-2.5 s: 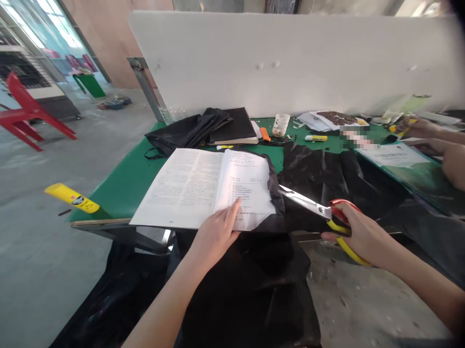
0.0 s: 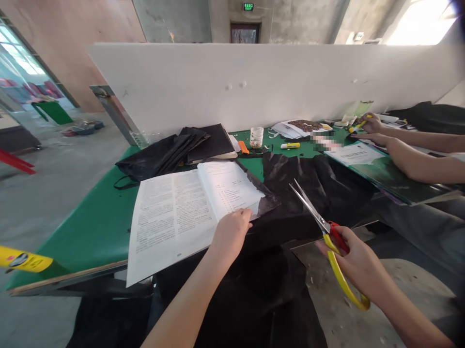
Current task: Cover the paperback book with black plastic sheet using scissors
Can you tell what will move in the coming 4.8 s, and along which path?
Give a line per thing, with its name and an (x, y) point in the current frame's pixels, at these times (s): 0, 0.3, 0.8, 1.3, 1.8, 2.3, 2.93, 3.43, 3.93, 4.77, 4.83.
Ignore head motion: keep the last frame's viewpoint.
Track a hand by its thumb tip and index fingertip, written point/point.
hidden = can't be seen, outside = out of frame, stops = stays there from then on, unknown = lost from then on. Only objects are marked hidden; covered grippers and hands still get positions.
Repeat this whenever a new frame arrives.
scissors with red and yellow handles: (328, 234) (318, 232) (297, 250) (288, 244) (289, 241) (287, 240) (287, 241) (289, 242) (308, 227) (333, 227) (337, 229)
left hand: (250, 221)/(254, 216) (239, 234)/(246, 221) (232, 235)/(240, 225) stops
right hand: (321, 244)/(326, 234) (313, 247)/(324, 229) (298, 266)/(311, 251) (288, 259)/(303, 242) (287, 257)/(303, 238) (287, 257)/(301, 237) (286, 256)/(300, 237) (292, 257)/(299, 244) (302, 244)/(303, 228) (306, 251)/(327, 227) (310, 248)/(331, 225)

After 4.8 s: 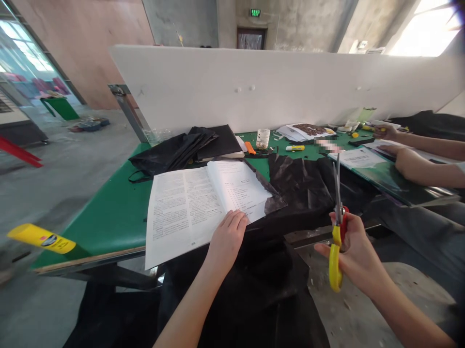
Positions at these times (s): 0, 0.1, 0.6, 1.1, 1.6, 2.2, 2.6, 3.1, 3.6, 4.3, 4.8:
paperback book with black plastic cover: (214, 206) (214, 206) (214, 208) (209, 211) (210, 211) (209, 215) (213, 215) (212, 208) stops
scissors with red and yellow handles: (339, 220) (343, 222) (344, 220) (346, 219) (327, 198) (291, 172) (288, 164) (285, 168) stops
left hand: (240, 226)/(250, 220) (240, 227)/(250, 220) (227, 239)/(242, 231) (216, 253)/(231, 247) (226, 234)/(232, 213) (234, 188)/(238, 187) (231, 179)/(233, 183) (228, 175)/(231, 173) (231, 167)/(233, 161) (230, 163)/(235, 162) (227, 159)/(230, 162)

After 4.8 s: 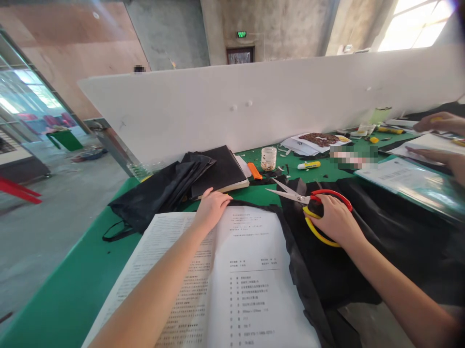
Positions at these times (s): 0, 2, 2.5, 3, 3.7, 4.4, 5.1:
paperback book with black plastic cover: (214, 276) (209, 322) (210, 316) outside (286, 335) (294, 328) (298, 345)
scissors with red and yellow handles: (308, 201) hidden (351, 239) stops
left hand: (229, 200)/(233, 201) outside outside outside outside outside outside

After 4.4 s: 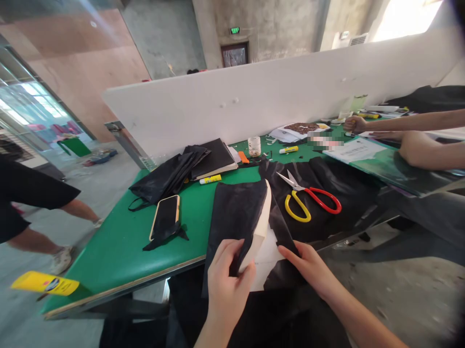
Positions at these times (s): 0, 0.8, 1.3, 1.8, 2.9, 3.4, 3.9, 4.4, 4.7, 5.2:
paperback book with black plastic cover: (248, 228) (244, 225) (242, 225) (242, 221) (240, 220) stops
scissors with red and yellow handles: (302, 191) (302, 192) (302, 183) (342, 211) (325, 230) (315, 234) (315, 234) (314, 238) (312, 239) (337, 213)
left hand: (247, 259)/(248, 248) (248, 247)/(243, 240) (254, 242)/(245, 232) (247, 237)/(236, 224) (258, 234)/(245, 221) (258, 234)/(246, 221) (259, 234)/(246, 222) (258, 234)/(247, 222) (257, 234)/(246, 221) (256, 233)/(242, 220)
right hand: (280, 246)/(280, 258) (295, 201)/(313, 198) (297, 188)/(311, 191) (336, 224)/(343, 222) (336, 250)/(341, 228) (325, 252)/(329, 230) (321, 252)/(332, 237) (321, 255)/(334, 246) (320, 254)/(333, 248) (338, 229)/(351, 213)

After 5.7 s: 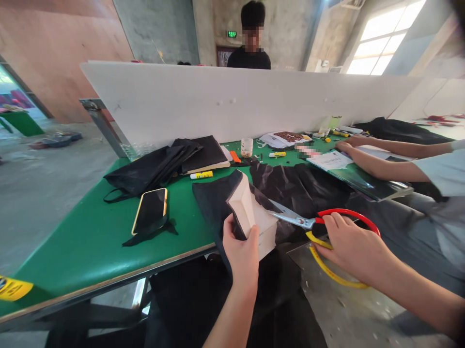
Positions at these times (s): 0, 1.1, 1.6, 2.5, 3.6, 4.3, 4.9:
scissors with red and yellow handles: (312, 224) (296, 222) (287, 215) (284, 213) (316, 200) (283, 211) (277, 210)
left hand: (253, 225)/(240, 214) (253, 226)/(240, 214) (252, 226)/(240, 215) (252, 225)/(240, 215) (243, 223)/(221, 216) stops
right hand: (317, 240)/(329, 228) (297, 236)/(312, 225) (288, 227)/(302, 215) (286, 223)/(301, 222) (307, 211)/(322, 195) (285, 227)/(296, 212) (276, 223)/(291, 215)

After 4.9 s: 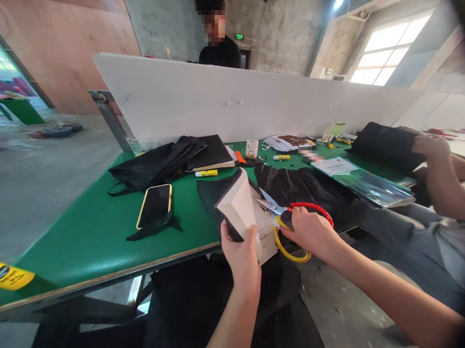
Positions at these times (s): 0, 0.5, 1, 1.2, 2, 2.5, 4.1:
paperback book with black plastic cover: (239, 210) (239, 210) (240, 210) (239, 210) (241, 210) (239, 216) (245, 219)
scissors with red and yellow handles: (284, 212) (284, 212) (290, 220) (286, 217) (324, 203) (316, 256) (309, 263)
left hand: (253, 224)/(232, 213) (253, 225)/(234, 213) (253, 224)/(236, 213) (254, 224)/(236, 213) (253, 224)/(235, 213) (248, 231)/(228, 218) (255, 237)/(236, 224)
right hand: (283, 225)/(298, 218) (285, 225)/(298, 216) (290, 235)/(305, 223) (288, 231)/(301, 219) (324, 213)/(308, 212) (336, 248)/(338, 292) (322, 259)/(319, 296)

